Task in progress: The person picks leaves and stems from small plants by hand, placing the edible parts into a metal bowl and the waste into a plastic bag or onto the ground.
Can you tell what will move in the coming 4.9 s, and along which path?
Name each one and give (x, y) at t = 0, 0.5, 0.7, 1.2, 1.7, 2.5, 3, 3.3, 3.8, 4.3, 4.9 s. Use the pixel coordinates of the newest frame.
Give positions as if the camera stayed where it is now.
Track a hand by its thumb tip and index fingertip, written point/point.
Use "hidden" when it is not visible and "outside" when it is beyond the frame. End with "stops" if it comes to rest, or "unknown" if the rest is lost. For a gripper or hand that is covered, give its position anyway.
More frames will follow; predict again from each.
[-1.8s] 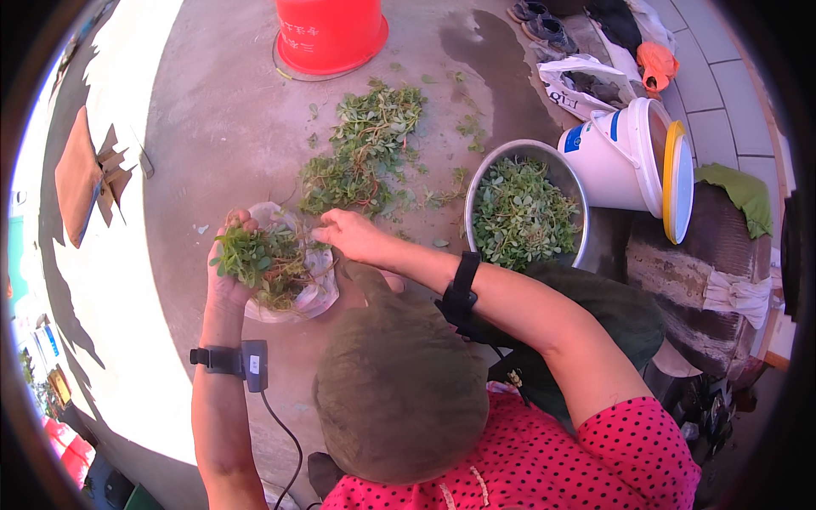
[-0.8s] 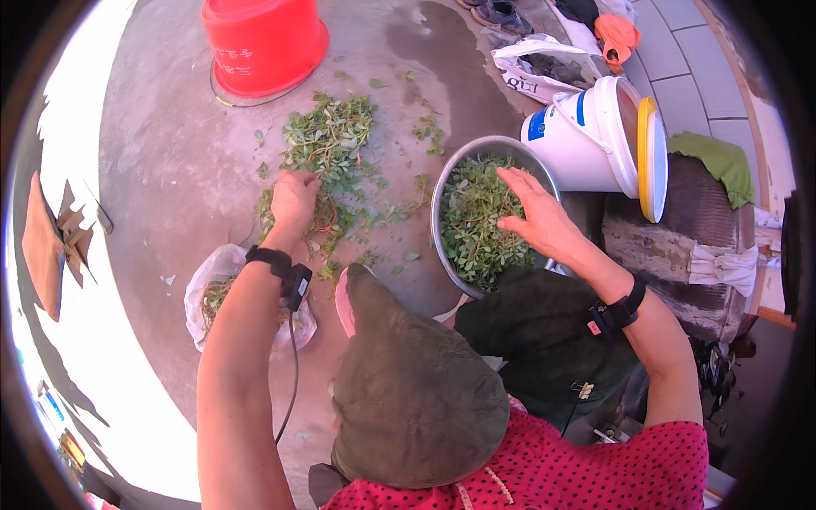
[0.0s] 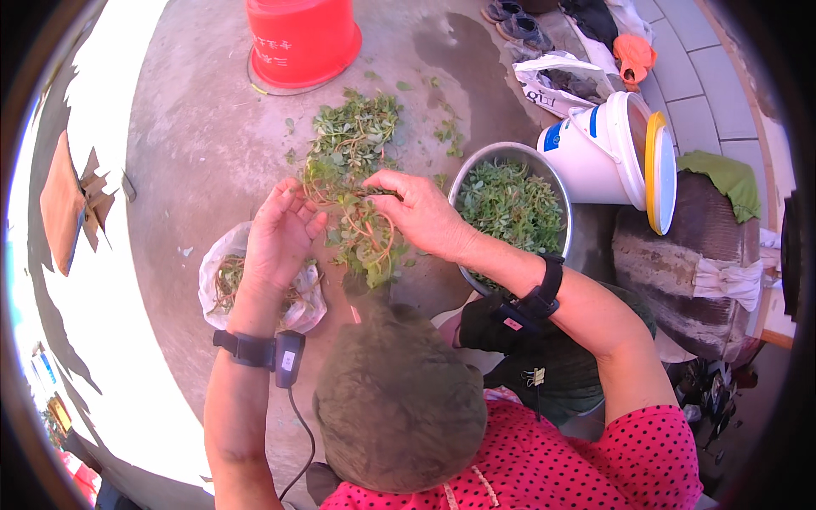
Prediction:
large leafy purslane plant with red stems: (357, 219) (426, 224) (419, 222) (393, 228) (379, 225) (374, 225) (374, 220) (378, 220) (391, 199) (374, 200) (381, 177)
left hand: (289, 192)/(303, 174) (362, 223)/(376, 214) (366, 233)/(374, 238) (317, 196)/(320, 202) (369, 199)/(389, 212) (353, 216)/(354, 208) (318, 190)/(348, 196) (348, 224)/(362, 227) (311, 200)/(319, 209) (353, 207)/(353, 201) (382, 219)/(385, 221)
right hand: (373, 202)/(364, 192) (409, 203)/(392, 185) (398, 210)/(383, 201) (383, 219)/(380, 204) (402, 191)/(389, 177) (401, 204)/(414, 206) (398, 201)/(413, 207) (401, 187)/(410, 191) (397, 172)/(397, 181) (382, 178)/(394, 189) (380, 151)/(378, 160)

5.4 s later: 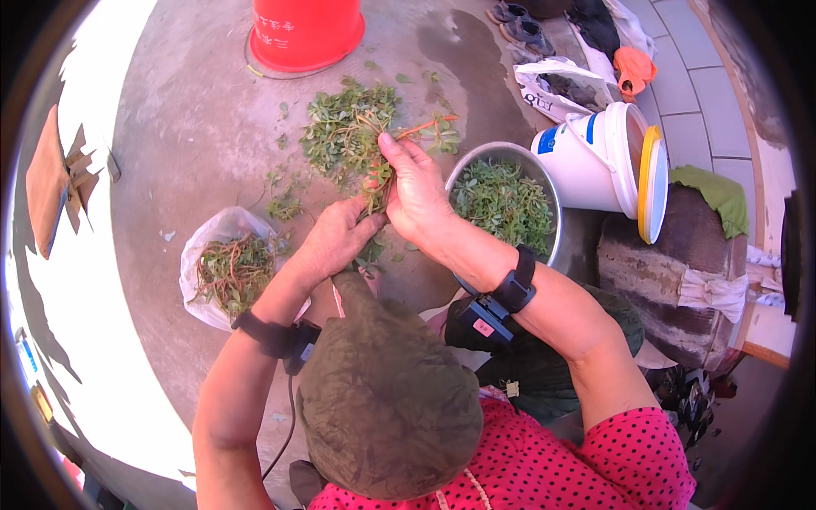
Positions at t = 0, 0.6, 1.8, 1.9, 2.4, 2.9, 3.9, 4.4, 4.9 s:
large leafy purslane plant with red stems: (383, 166) (283, 238) hidden hidden hidden hidden hidden hidden hidden
small purslane sprig with curved stem: hidden hidden (322, 176) (307, 173) (323, 190) (347, 209) (374, 202) (380, 205) (363, 232)
left hand: (377, 212)/(374, 208) (255, 206)/(278, 199) (316, 197)/(313, 195) (324, 211)/(317, 204) (323, 223)/(304, 193) (315, 200)/(313, 195) (371, 194)/(394, 200) (368, 195)/(371, 204) (360, 233)/(369, 237)
right hand: (390, 135)/(389, 142) (308, 211)/(302, 194) (367, 175)/(362, 173) (351, 173)/(344, 178) (352, 180)/(351, 185) (354, 179)/(352, 194) (398, 135)/(389, 145) (397, 142)/(385, 156) (362, 164)/(358, 180)

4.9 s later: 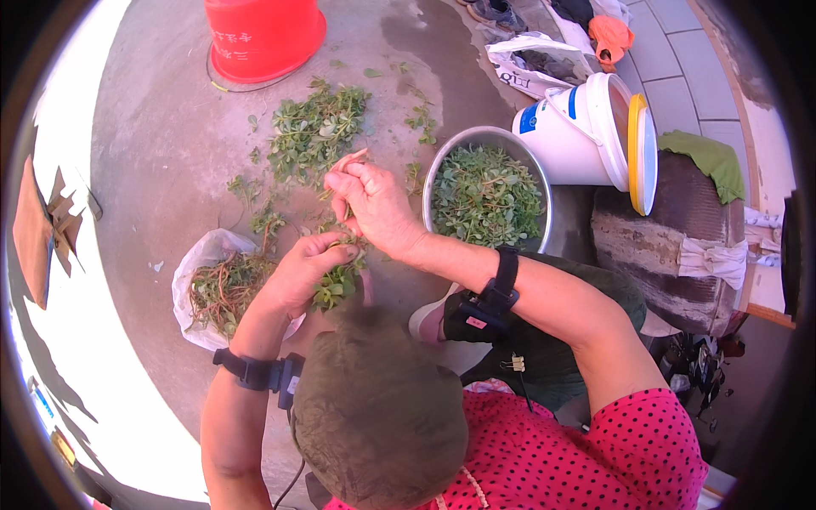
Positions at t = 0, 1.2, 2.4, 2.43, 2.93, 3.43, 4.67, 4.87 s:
branching purslane plant with red stems: (303, 147) (311, 130) (338, 227) (350, 230) (350, 238) (352, 222) stops
left hand: (340, 242)/(350, 245) (302, 134)/(305, 130) (329, 229)/(330, 181) (334, 233)/(340, 185) (320, 212)/(311, 205) (301, 196)/(293, 191) (310, 225)/(316, 208) (311, 214)/(313, 200)
right hand: (330, 173)/(329, 190) (372, 184)/(368, 182) (363, 223)/(369, 210) (364, 223)/(370, 210) (358, 214)/(375, 207) (368, 198)/(379, 198) (372, 195)/(404, 200) (371, 212)/(386, 217)

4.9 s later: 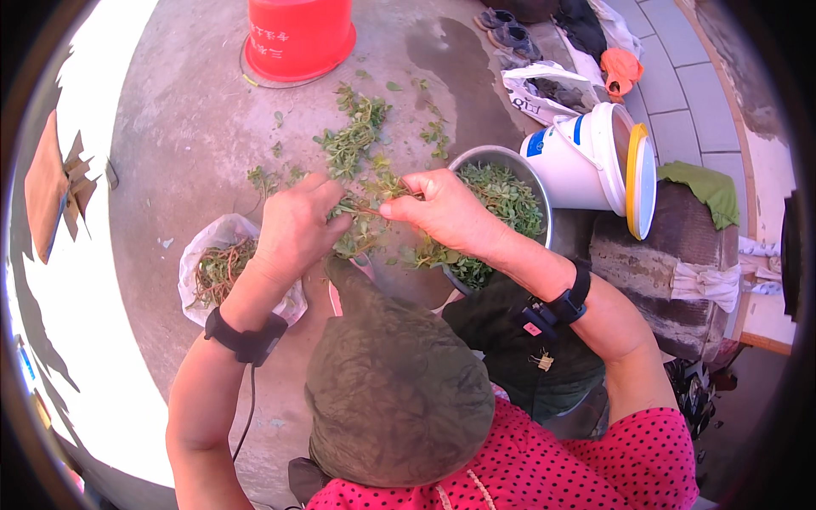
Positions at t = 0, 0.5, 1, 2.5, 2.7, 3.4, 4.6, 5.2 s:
branching purslane plant with red stems: (376, 217) (383, 208) (373, 200) (533, 134) (528, 116) (273, 242) hidden hidden
purslane sprig with pale stems: (344, 148) (344, 148) (344, 148) (344, 148) (344, 148) (344, 148) (350, 181) (395, 183)
left hand: (333, 204)/(336, 191) (353, 199)/(352, 196) (313, 178)/(308, 181) (545, 174)/(539, 195) (499, 169)/(500, 178) (243, 193)/(260, 187) (342, 199)/(350, 191) (382, 211)/(369, 205)
right hand: (389, 208)/(402, 215) (400, 177)/(413, 199) (391, 195)/(412, 201) (550, 126)/(524, 119) (545, 115)/(519, 105) (293, 243)/(292, 226) (366, 173)/(359, 167) (399, 201)/(418, 198)

